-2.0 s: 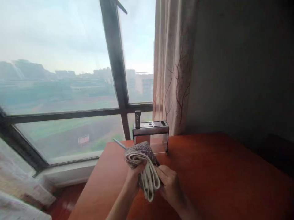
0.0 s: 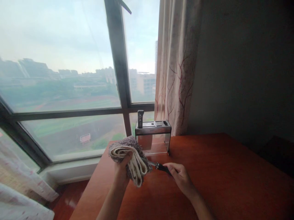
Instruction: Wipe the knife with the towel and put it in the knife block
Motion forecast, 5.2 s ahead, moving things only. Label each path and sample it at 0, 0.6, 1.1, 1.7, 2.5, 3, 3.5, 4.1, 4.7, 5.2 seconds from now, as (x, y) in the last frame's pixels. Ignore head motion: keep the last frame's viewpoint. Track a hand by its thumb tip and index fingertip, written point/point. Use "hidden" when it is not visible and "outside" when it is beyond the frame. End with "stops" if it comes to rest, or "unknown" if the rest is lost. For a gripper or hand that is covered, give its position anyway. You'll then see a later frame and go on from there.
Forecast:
folded gray and cream towel: (130, 159) (137, 160) (142, 163) (138, 160) (140, 162) (134, 159) (141, 161) (132, 158) (124, 157) (129, 158)
black-handled narrow steel knife: (150, 163) (153, 161) (149, 160) (151, 161) (149, 161) (152, 158) (148, 159) (153, 157) (155, 156) (160, 155)
left hand: (132, 153)/(129, 151) (139, 154)/(137, 152) (147, 158)/(144, 156) (140, 155)/(136, 153) (143, 157)/(140, 154) (136, 153)/(133, 152) (143, 156)/(141, 154) (133, 152)/(130, 149) (125, 150)/(122, 148) (130, 153)/(128, 151)
right hand: (168, 165)/(161, 168) (168, 166)/(167, 166) (163, 168)/(162, 165) (167, 164)/(163, 165) (167, 162)/(162, 165) (169, 164)/(169, 160) (166, 161)/(162, 167) (173, 163)/(172, 158) (179, 158)/(176, 159) (186, 154)/(183, 153)

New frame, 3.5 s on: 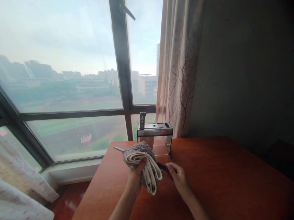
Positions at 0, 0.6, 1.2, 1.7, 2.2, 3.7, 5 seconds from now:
folded gray and cream towel: (143, 163) (134, 160) (127, 158) (131, 160) (134, 165) (141, 162) (128, 159)
black-handled narrow steel knife: (151, 162) (155, 159) (157, 159) (162, 157) (166, 159) (152, 161) (154, 161)
left hand: (146, 158)/(143, 156) (136, 154)/(132, 151) (127, 151)/(125, 150) (133, 155)/(131, 153) (136, 158)/(136, 156) (141, 157)/(141, 156) (126, 154)/(126, 153)
right hand: (168, 164)/(165, 170) (176, 167)/(175, 161) (182, 161)/(179, 162) (189, 157)/(185, 156) (193, 156)/(190, 156) (167, 174)/(164, 167) (173, 168)/(170, 164)

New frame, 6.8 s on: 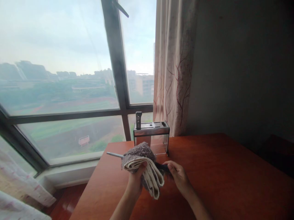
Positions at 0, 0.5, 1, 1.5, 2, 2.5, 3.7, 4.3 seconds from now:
folded gray and cream towel: (143, 165) (143, 166) (140, 164) (138, 163) (135, 162) (129, 160) (126, 160) (142, 166)
black-handled narrow steel knife: (145, 163) (144, 162) (145, 161) (148, 163) (147, 162) (151, 160) (151, 163) (147, 162)
left hand: (147, 163)/(144, 162) (146, 160)/(143, 158) (143, 158)/(139, 155) (139, 158)/(136, 155) (137, 156)/(132, 154) (130, 155)/(126, 152) (125, 154)/(125, 154) (143, 159)/(141, 156)
right hand: (168, 165)/(162, 167) (161, 174)/(158, 166) (167, 165)/(162, 172) (167, 168)/(163, 166) (167, 170)/(164, 164) (176, 162)/(171, 161) (174, 163)/(167, 167) (165, 168)/(161, 176)

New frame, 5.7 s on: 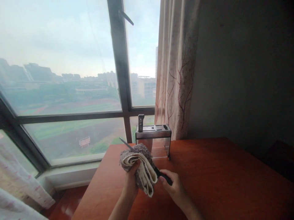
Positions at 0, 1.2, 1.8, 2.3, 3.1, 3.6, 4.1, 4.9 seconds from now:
folded gray and cream towel: (139, 166) (135, 165) (145, 171) (137, 168) (125, 163) (126, 161) (146, 167) (142, 166)
black-handled narrow steel knife: (148, 163) (151, 161) (149, 163) (146, 167) (156, 162) (152, 163) (149, 164) (145, 166)
left hand: (140, 161)/(140, 159) (136, 160)/(135, 157) (148, 171)/(144, 164) unknown
right hand: (160, 177)/(156, 176) (167, 172)/(162, 166) (163, 175)/(159, 178) (161, 176)/(161, 188) (179, 163)/(178, 157) (173, 164)/(172, 170) (163, 174)/(160, 178) (157, 181)/(157, 179)

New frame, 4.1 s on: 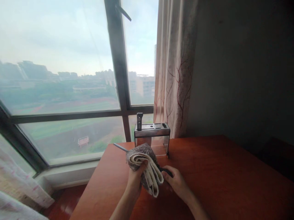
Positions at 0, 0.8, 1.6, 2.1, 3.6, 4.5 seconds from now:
folded gray and cream towel: (145, 166) (141, 164) (141, 163) (157, 161) (185, 162) (184, 159)
black-handled narrow steel knife: (148, 163) (144, 164) (144, 165) (160, 162) (176, 157) (176, 161)
left hand: (148, 162)/(145, 159) (140, 159)/(140, 157) (137, 157)/(141, 155) (159, 171)/(155, 161) (162, 174)/(160, 187) (165, 174)/(163, 183)
right hand: (162, 172)/(159, 176) (156, 179)/(156, 177) (140, 190)/(140, 177) (165, 169)/(163, 158) (192, 152)/(185, 148) (190, 156)/(187, 152)

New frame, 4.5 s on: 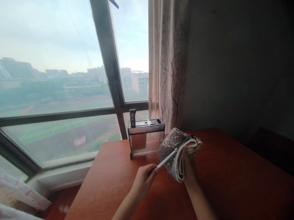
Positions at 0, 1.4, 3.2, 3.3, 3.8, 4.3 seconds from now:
folded gray and cream towel: (178, 153) (171, 153) (171, 156) (170, 154) (171, 156) (172, 158)
right hand: (184, 149)/(181, 146) (176, 152)/(173, 148) (179, 150)/(172, 150) (176, 152)/(171, 149) unknown

